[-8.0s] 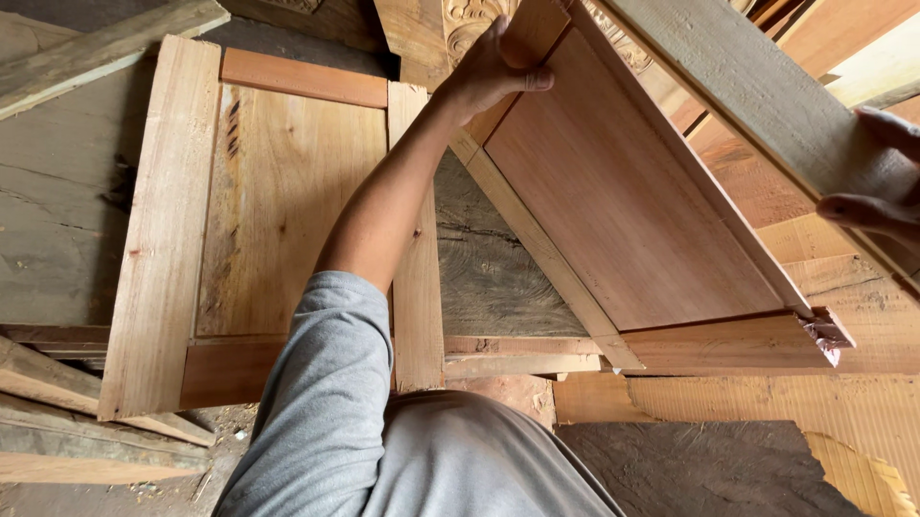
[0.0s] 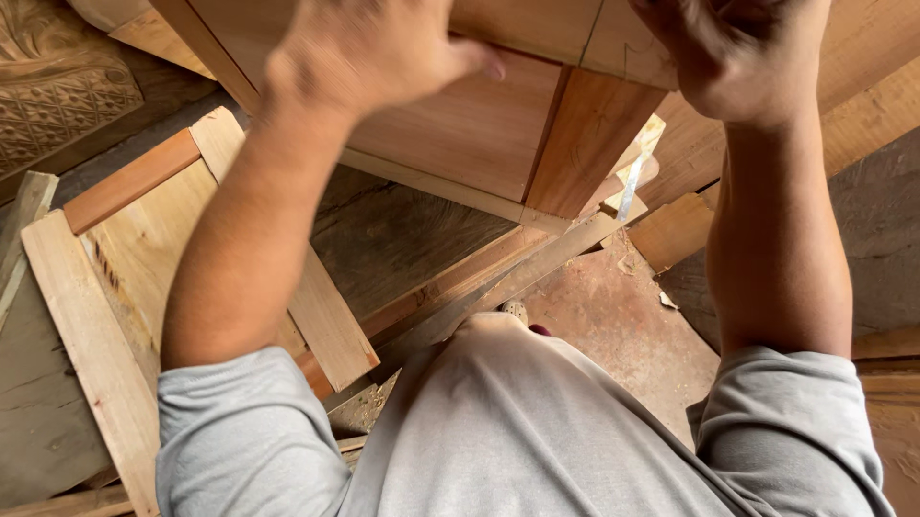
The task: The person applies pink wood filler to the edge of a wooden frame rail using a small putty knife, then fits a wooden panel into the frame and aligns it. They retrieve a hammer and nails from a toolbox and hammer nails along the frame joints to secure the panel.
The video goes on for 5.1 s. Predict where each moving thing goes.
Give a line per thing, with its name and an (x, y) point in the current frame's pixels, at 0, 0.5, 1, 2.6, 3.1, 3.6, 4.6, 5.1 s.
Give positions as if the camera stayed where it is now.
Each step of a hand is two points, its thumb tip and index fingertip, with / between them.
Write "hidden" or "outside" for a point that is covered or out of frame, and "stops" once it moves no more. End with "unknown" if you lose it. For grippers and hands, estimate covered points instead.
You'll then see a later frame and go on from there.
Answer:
wooden door frame with pink panel: hidden (408, 105) (397, 102) (407, 101) (474, 84) (521, 72) (461, 155) (448, 136)
pale wooden frame rail: hidden outside outside (505, 2) outside outside (536, 107) (514, 84)

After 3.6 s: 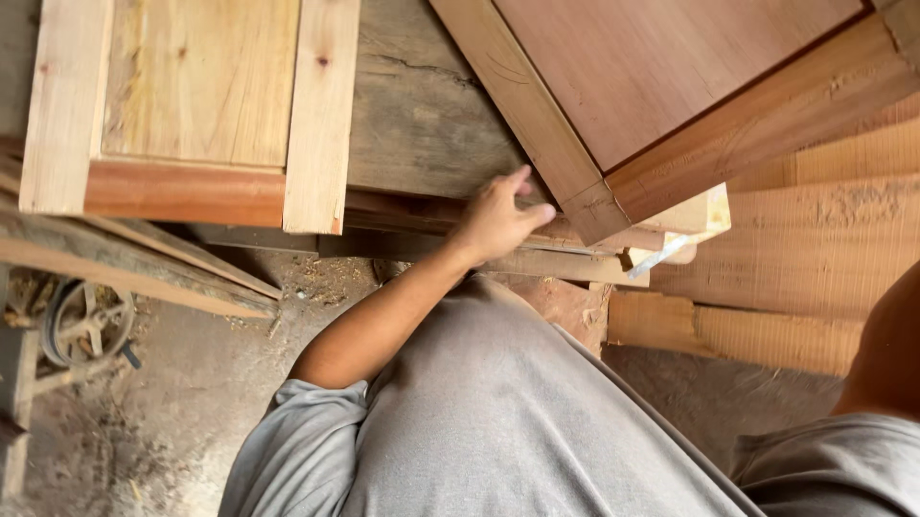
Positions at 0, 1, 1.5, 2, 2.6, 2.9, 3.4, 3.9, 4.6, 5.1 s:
wooden door frame with pink panel: (668, 79) (550, 109) (553, 74) (548, 55) (559, 56) (557, 84) (560, 84) (561, 53) (554, 59) (546, 117)
pale wooden frame rail: (903, 29) (650, 118) (644, 54) (645, 62) (673, 66) (674, 91) (664, 111) (662, 85) (661, 92) (651, 163)
left hand: (548, 211)/(525, 165) (404, 135)/(387, 108) (424, 125)/(393, 85) (479, 182)/(405, 81) (462, 194)/(416, 82) (456, 195)/(416, 81) (602, 228)/(589, 151) (612, 220)/(586, 166) (617, 224)/(588, 176) (472, 197)/(445, 109)
right hand: (872, 24)/(824, 8) (669, 196)/(672, 179) (680, 173)/(698, 160) (598, 240)/(689, 180) (652, 208)/(675, 166) (646, 204)/(671, 167) (643, 201)/(667, 165) (646, 213)/(672, 181) (636, 232)/(677, 178) (646, 248)/(681, 205)

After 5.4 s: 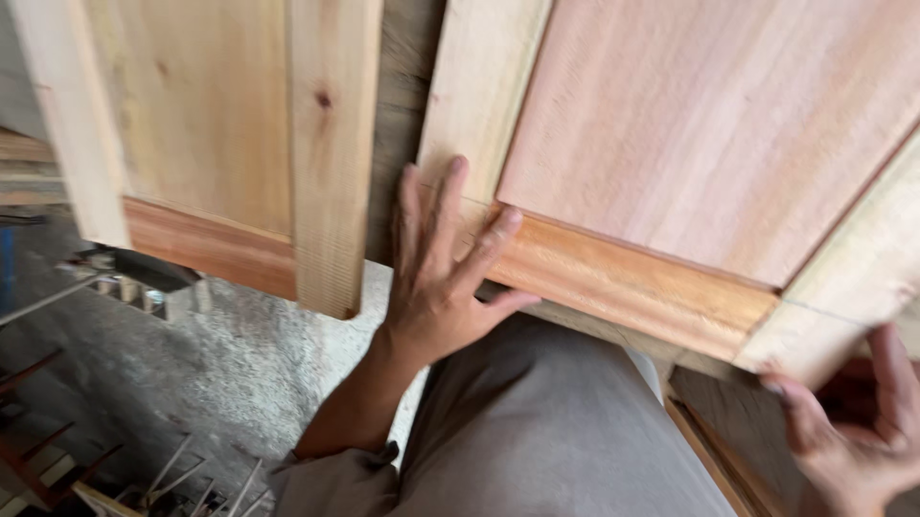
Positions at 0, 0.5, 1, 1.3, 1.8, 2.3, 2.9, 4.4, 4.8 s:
wooden door frame with pink panel: (690, 158) (654, 209) (631, 214) (638, 250) (632, 244) stops
pale wooden frame rail: (862, 266) (898, 299) (854, 349) (835, 363) (835, 339) stops
small putty knife: hidden hidden (798, 413) (818, 332) outside (804, 389) (662, 319) outside (823, 326)
left hand: (535, 304)/(521, 207) (527, 281)/(512, 206) (530, 274)/(513, 201) (641, 346)/(666, 290) (655, 328)/(667, 274) (671, 325)/(689, 288) (588, 344)/(586, 331) (547, 448)/(566, 425) (602, 475)/(623, 451)
right hand: (770, 373)/(882, 336) (752, 360)/(893, 315) (853, 367)/outside (814, 335)/(831, 353) outside (863, 403)/(856, 386) (713, 351)/(705, 322) outside (827, 311)/(825, 313)

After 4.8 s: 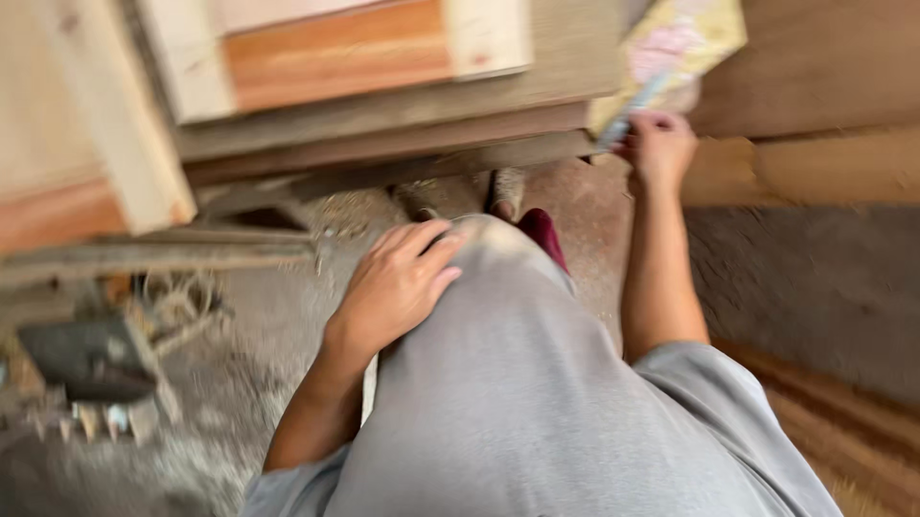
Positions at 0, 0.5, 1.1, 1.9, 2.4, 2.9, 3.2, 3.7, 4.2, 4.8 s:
small putty knife: (630, 115) (599, 119) hidden hidden hidden hidden hidden hidden hidden hidden
left hand: (456, 275)/(459, 239) (376, 318)/(359, 295) (319, 449)/(321, 443) (285, 475)/(291, 470) (270, 481)/(280, 475) (194, 504)/(201, 497) (213, 474)/(217, 470) (158, 464)/(151, 460) (170, 428)/(147, 421) (150, 426)/(136, 423)
right hand: (635, 109)/(638, 113) (541, 216)/(556, 217) outside outside outside outside outside (149, 426)/(152, 407) (142, 405)/(130, 377) (135, 392)/(129, 380)

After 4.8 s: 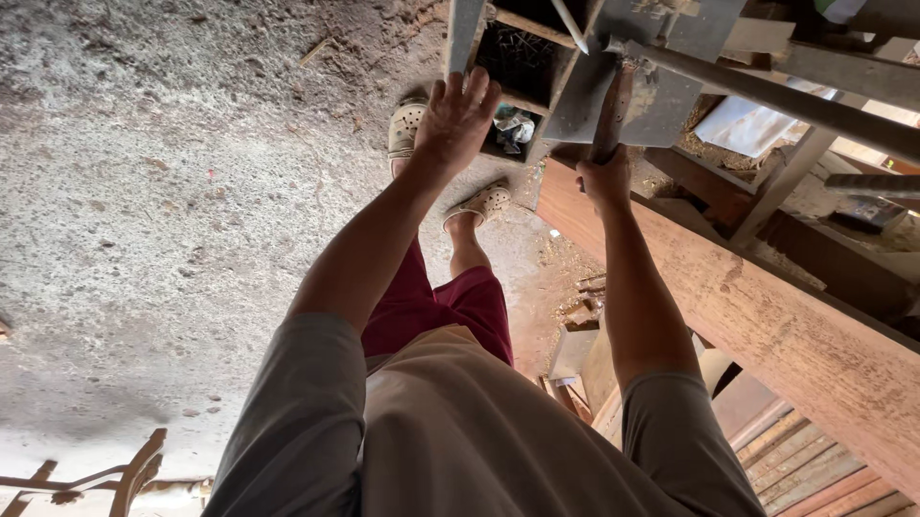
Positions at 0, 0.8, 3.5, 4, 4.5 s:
claw hammer with wooden handle: (614, 103) (574, 102) (610, 90) (611, 82) (612, 81)
crumpled plastic nail packet: (513, 129) (513, 129) (572, 108) stops
left hand: (481, 103)/(497, 73) (477, 110)/(474, 107) outside outside outside
right hand: (573, 152)/(594, 140) (549, 123)/(559, 107) (552, 121)/(593, 93) (560, 111)/(596, 86) (559, 109)/(590, 97)

